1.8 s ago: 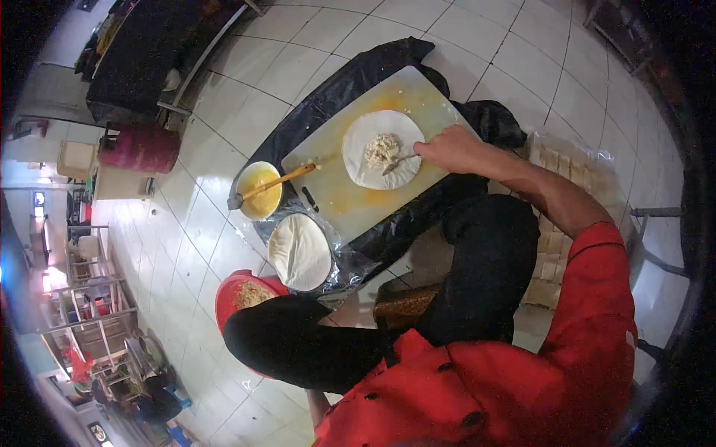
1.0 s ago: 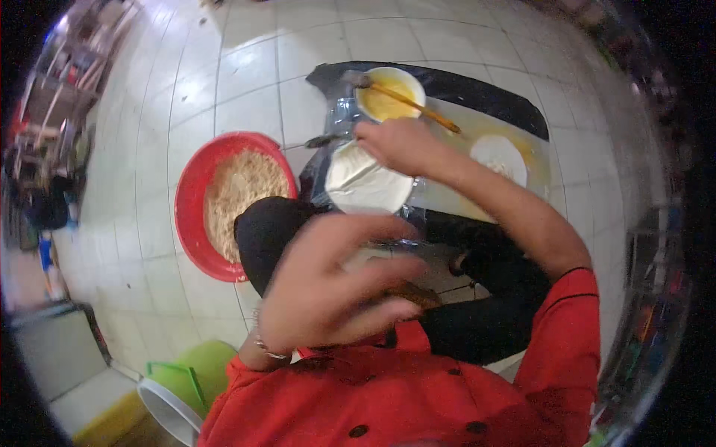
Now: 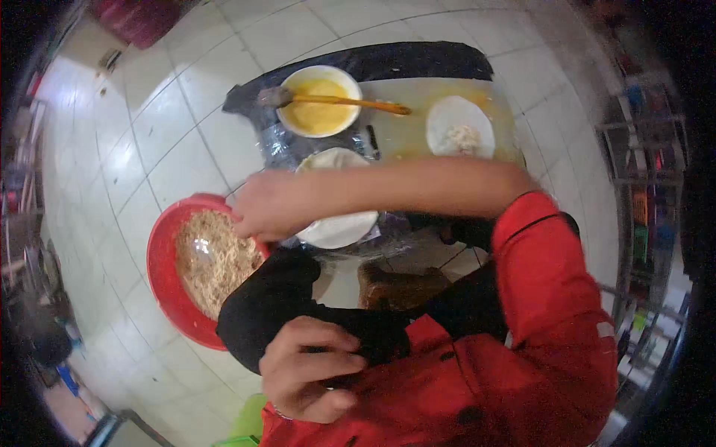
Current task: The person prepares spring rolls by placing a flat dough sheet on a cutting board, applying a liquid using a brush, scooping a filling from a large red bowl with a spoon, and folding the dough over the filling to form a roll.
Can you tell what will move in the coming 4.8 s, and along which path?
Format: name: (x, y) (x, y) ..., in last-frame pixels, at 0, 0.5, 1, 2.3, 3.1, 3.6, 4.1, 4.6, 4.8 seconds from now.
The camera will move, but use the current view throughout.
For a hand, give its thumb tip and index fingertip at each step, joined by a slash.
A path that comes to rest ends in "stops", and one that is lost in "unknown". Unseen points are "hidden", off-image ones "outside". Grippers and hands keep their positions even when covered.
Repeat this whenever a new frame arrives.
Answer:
left hand: (367, 401)/(356, 355) (442, 127)/(431, 117) (442, 111)/(441, 89) (454, 149)/(454, 142) (452, 168)/(454, 158) (457, 160)/(459, 144) (441, 159)/(448, 148) (449, 171)/(454, 151) (450, 167)/(455, 149)
right hand: (269, 230)/(262, 224) (470, 108)/(465, 94) (475, 121)/(476, 111) (484, 137)/(473, 134) (478, 168)/(473, 147) (476, 148)/(475, 140) (478, 159)/(474, 148) (474, 163)/(475, 154) (474, 158)/(475, 145)

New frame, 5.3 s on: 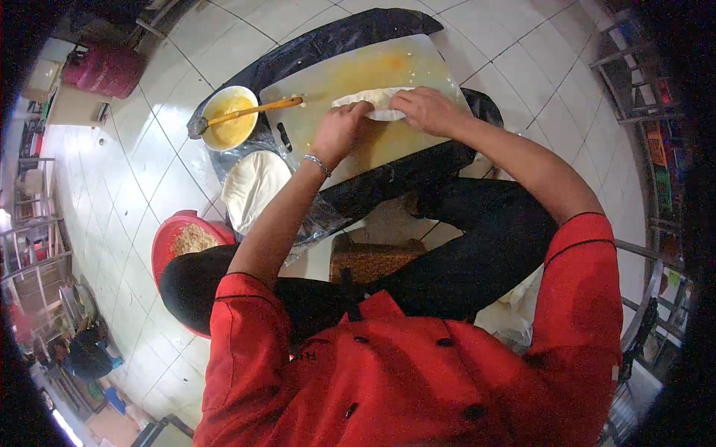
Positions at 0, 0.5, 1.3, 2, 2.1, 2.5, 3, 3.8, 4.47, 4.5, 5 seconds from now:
yellow-handled pastry brush: (246, 112) (246, 112) (246, 112) (246, 89) (249, 76) (262, 84) (297, 78) (447, 78) (430, 71) (436, 70) (454, 72)
left hand: (363, 122)/(366, 110) (363, 105)/(359, 100) (369, 135)/(373, 124) (381, 145)/(382, 134) (381, 143)/(381, 134) (381, 143)/(379, 136) (379, 145)/(376, 135) stops
right hand: (403, 117)/(397, 106) (397, 100)/(397, 93) (366, 84)/(359, 76) (242, 92)/(237, 88) (244, 82)/(239, 79) (255, 88)/(257, 86) (298, 78)/(306, 84) (454, 79)/(463, 82) (427, 80)/(425, 72) (432, 79)/(431, 72) (447, 82)/(444, 76)

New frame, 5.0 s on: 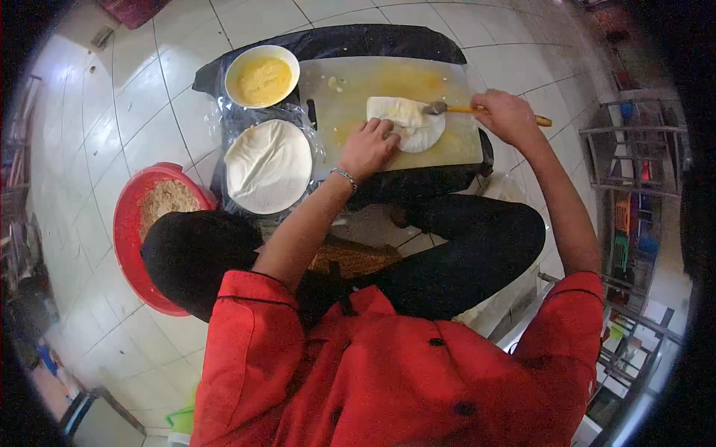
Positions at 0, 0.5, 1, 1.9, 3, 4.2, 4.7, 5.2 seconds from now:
yellow-handled pastry brush: (488, 111) (434, 85) (270, 68) (280, 70) (280, 70) (280, 70) (280, 70) (275, 54)
left hand: (393, 149)/(396, 137) (391, 148)/(395, 138) (392, 147)/(396, 132) (389, 124)/(396, 113) (408, 110)/(412, 95) (398, 130)/(383, 99) (423, 144)/(419, 122) (428, 148)/(424, 130)
right hand: (479, 116)/(477, 110) (450, 94)/(445, 80) (277, 75)/(269, 65) (418, 143)/(422, 123) (416, 108)/(424, 114) (431, 135)/(432, 108) (325, 71)/(312, 53) (277, 58)/(272, 46)

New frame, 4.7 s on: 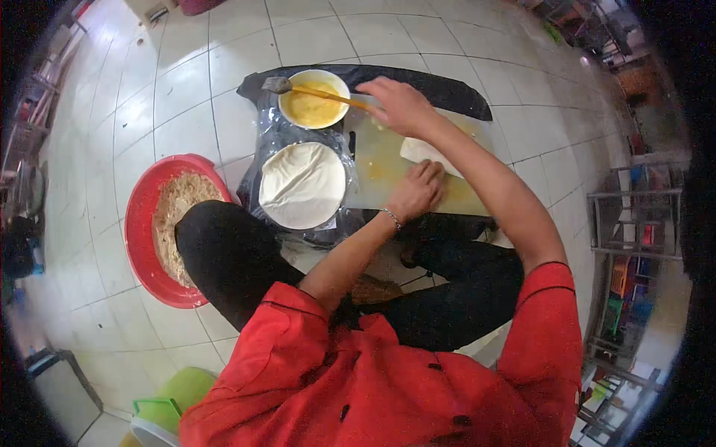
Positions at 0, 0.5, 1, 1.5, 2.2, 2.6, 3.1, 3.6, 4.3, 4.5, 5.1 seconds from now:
yellow-handled pastry brush: (330, 96) (328, 81) (381, 92) (357, 107) (459, 139) (462, 152) (507, 184) (515, 183) (508, 192) (516, 184) (451, 129)
left hand: (443, 191)/(442, 170) (446, 195)/(445, 178) (445, 194)/(446, 175) (443, 194)/(444, 175) (444, 209)/(445, 198) (442, 211)/(439, 202) (439, 211)/(438, 200) (438, 212)/(435, 201) (440, 208)/(439, 198) stops
right hand: (370, 108)/(362, 88) (328, 85)/(325, 72) (370, 97)/(364, 90) (354, 105)/(351, 106) (466, 145)/(463, 139) (458, 155)/(456, 145) (500, 184)/(499, 176) (503, 180)/(501, 175) (499, 188)/(497, 183) (505, 181)/(503, 178) (431, 131)/(432, 127)

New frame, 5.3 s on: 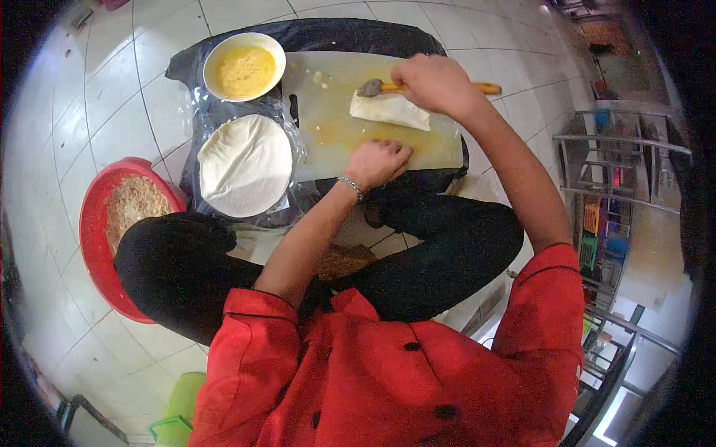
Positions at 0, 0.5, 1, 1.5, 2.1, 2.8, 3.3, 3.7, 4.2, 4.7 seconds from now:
yellow-handled pastry brush: (430, 87) (429, 128) (272, 48) (267, 61) stops
left hand: (405, 168)/(408, 151) (405, 166)/(407, 151) (407, 165)/(407, 152) (407, 167)/(407, 155) (418, 138)/(418, 130) (419, 128)/(413, 127) (412, 128)/(401, 124) (399, 121)/(390, 120) (363, 133)/(353, 119) (367, 119)/(357, 113)
right hand: (409, 87)/(407, 83) (411, 124)/(409, 118) (270, 53)/(263, 43) (386, 44)/(382, 20) (483, 116)/(486, 97) (450, 147)/(449, 132) (407, 148)/(412, 119) (397, 133)/(398, 102) (390, 133)/(397, 102) (396, 137)/(400, 113)

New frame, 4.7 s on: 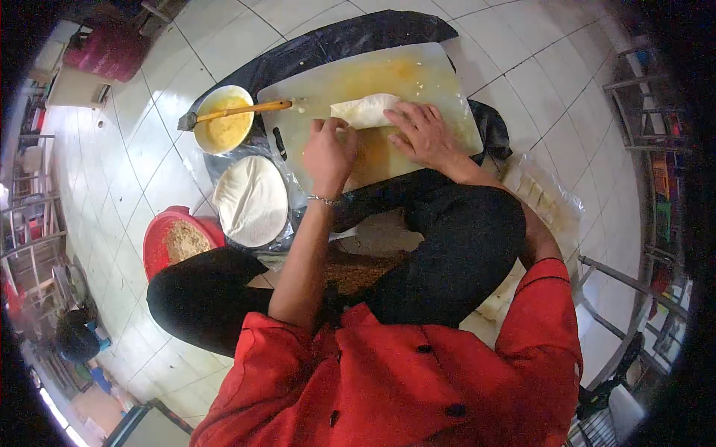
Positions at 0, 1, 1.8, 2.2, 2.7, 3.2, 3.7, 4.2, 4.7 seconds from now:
dough wrapper with filling: (368, 111) (381, 110) (369, 110) (360, 112) (363, 112) (368, 111) (373, 108) (385, 109) (386, 104)
left hand: (353, 129)/(342, 126) (378, 106)/(371, 103) (347, 90)/(343, 84) (332, 104)/(329, 94) (331, 107)/(328, 100) (345, 100)/(338, 95) (362, 98)/(352, 85) (369, 96)/(361, 83) (390, 130)/(394, 107)
right hand: (393, 138)/(389, 112) (400, 115)/(402, 108) (391, 135)/(381, 112) (393, 139)/(381, 110) unknown

